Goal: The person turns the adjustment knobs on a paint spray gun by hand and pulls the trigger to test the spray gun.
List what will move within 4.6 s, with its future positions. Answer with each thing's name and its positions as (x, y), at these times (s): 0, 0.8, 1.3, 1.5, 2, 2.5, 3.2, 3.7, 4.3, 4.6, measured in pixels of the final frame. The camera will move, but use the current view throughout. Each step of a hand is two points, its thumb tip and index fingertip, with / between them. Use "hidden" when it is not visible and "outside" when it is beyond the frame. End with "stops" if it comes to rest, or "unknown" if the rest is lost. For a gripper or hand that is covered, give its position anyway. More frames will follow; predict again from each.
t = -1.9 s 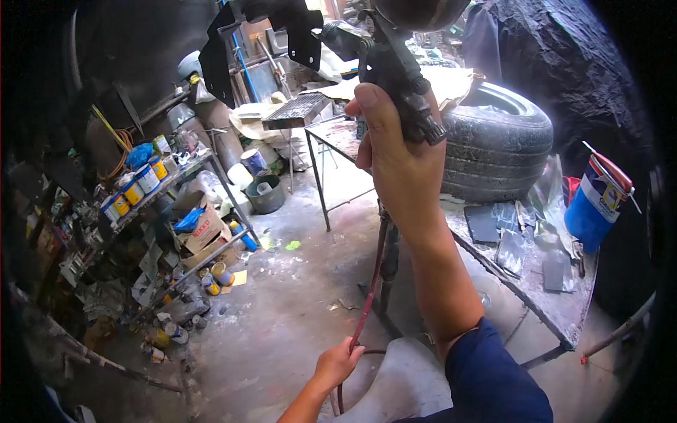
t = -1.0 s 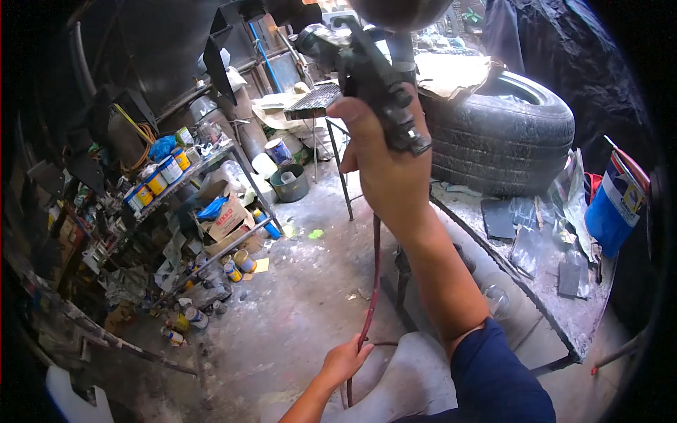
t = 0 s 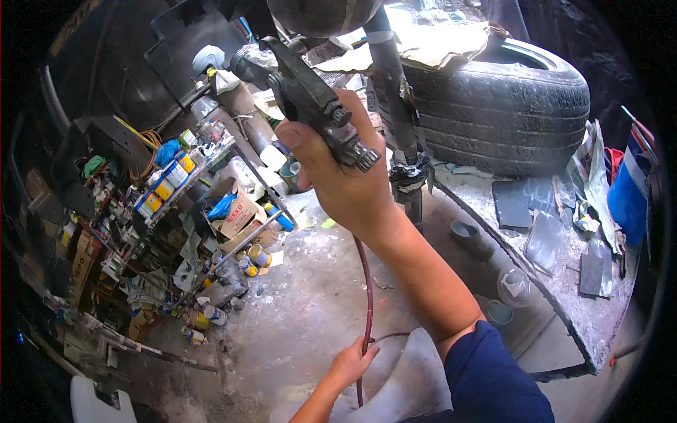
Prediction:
paint spray gun with cup: (309, 97) (305, 52) (317, 33) (339, 21) (309, 62) (353, 44) (311, 156) (294, 126) (270, 115) (254, 129)
red air hose: (369, 296) (422, 300) (446, 295) (457, 286) (442, 300) (468, 283) (435, 318) (414, 317) (387, 320) (323, 329)
left hand: (377, 347)/(368, 342) (304, 388)/(292, 374) (277, 405)/(270, 400) (276, 404)/(270, 399) (280, 403)/(273, 398) (279, 402)/(272, 398) (282, 402)/(275, 397) (279, 404)/(272, 399) (296, 399)/(284, 388) (351, 345)/(346, 331)
right hand: (275, 140)/(297, 110) (284, 85)/(301, 75) (301, 57)/(300, 78) (329, 39)/(307, 64) (293, 86)/(296, 99) (340, 67)/(322, 107) (310, 189)/(308, 176) (282, 152)/(279, 138) (261, 150)/(287, 115) (239, 164)/(255, 132)

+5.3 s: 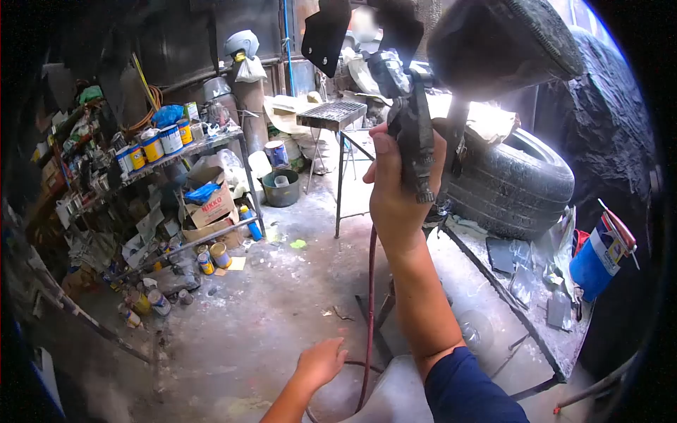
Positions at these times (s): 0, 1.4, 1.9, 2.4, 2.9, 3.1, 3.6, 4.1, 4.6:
paint spray gun with cup: (413, 116) (468, 130) (423, 150) (396, 133) (416, 134) (422, 137) (261, 183) (204, 169) (206, 157)
red air hose: (371, 307) (390, 312) (388, 320) (368, 315) (371, 306) (366, 311) (307, 342) (318, 340) (308, 336)
left hand: (346, 353)/(340, 341) (351, 350)/(346, 337) (350, 350)/(345, 337) (347, 351)/(343, 338) (347, 348)/(342, 335) (345, 348)/(340, 336) (320, 343)/(311, 330) (301, 353)/(292, 342) (301, 351)/(293, 339)
right hand: (373, 138)/(404, 120) (437, 147)/(456, 142) (402, 171)/(420, 161) (376, 151)/(398, 143) (387, 151)/(411, 141) (391, 160)/(416, 146) (232, 233)/(247, 195) (188, 213)/(207, 184) (193, 200)/(210, 175)

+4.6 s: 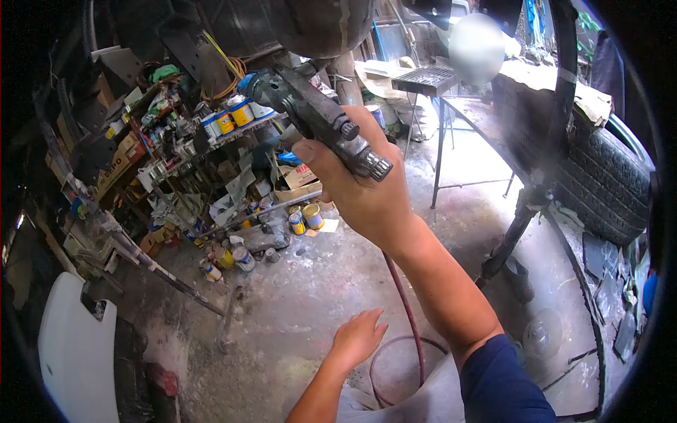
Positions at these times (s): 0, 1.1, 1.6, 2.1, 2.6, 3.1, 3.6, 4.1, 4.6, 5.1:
paint spray gun with cup: (310, 109) (314, 80) (315, 56) (301, 53) (335, 36) (349, 41) (418, 286) (376, 313) (370, 320) (345, 323)
red air hose: (411, 320) (398, 315) (409, 306) (412, 311) (399, 319) (404, 320) (411, 354) (374, 363) (349, 355) (309, 331)
left hand: (385, 325)/(379, 311) (389, 320)/(383, 305) (392, 318)/(386, 304) (394, 317)/(388, 303) (395, 318)/(389, 306) (398, 317)/(393, 304) (380, 322)/(374, 312) (388, 402)/(379, 389) (352, 388)/(349, 383) (354, 363)/(357, 358)
right hand: (295, 156)/(315, 130) (272, 140)/(303, 102) (285, 98)/(313, 79) (267, 104)/(302, 67) (274, 88)/(317, 54) (285, 102)/(337, 53) (399, 308)/(411, 281) (376, 334)/(379, 313) (369, 343)/(372, 322) (323, 344)/(347, 324)

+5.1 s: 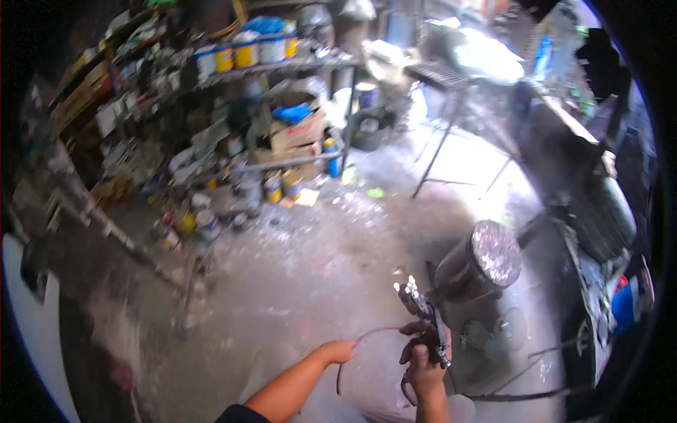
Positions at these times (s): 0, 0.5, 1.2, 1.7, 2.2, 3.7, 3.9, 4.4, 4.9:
paint spray gun with cup: (432, 315) hidden hidden hidden (588, 53) hidden hidden (580, 103) (555, 62)
red air hose: (381, 329) outside (421, 411) (408, 394) (440, 342) (434, 334) (447, 341) (436, 336) (430, 324)
left hand: (357, 354)/(356, 348) (350, 346)/(349, 336) (340, 342)/(341, 335) (325, 335)/(325, 330) (315, 332)/(314, 326) (326, 329)/(326, 324) stops

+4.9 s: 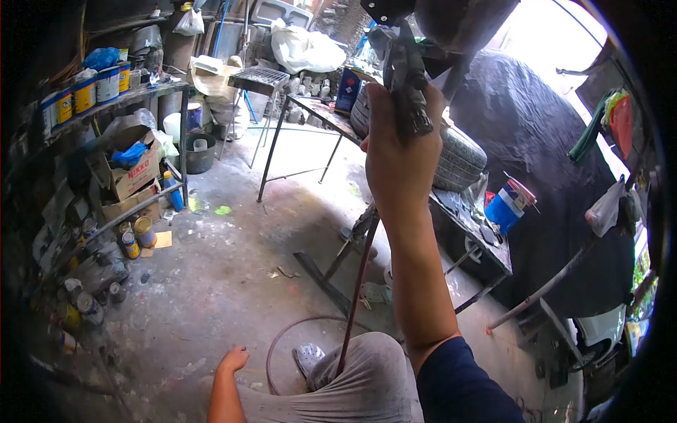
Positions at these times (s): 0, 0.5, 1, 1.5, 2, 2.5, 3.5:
paint spray gun with cup: (407, 72) (435, 76) (411, 144) (362, 141) (351, 124) (337, 125) (477, 103)
red air hose: (357, 293) (337, 290) (351, 313) (378, 243) (408, 231) (403, 234) (481, 214)
left hand: (248, 353)/(243, 350) (244, 354)/(240, 350) (242, 352)/(238, 349) (203, 404)/(184, 398) (202, 404)/(184, 401) (202, 403)/(184, 400) (203, 389)/(187, 384)
right hand: (374, 92)/(401, 82) (389, 86)/(417, 81) (352, 179)/(380, 147) (350, 160)/(341, 146) (358, 141)/(337, 129) (349, 145)/(320, 118) (473, 117)/(451, 99)

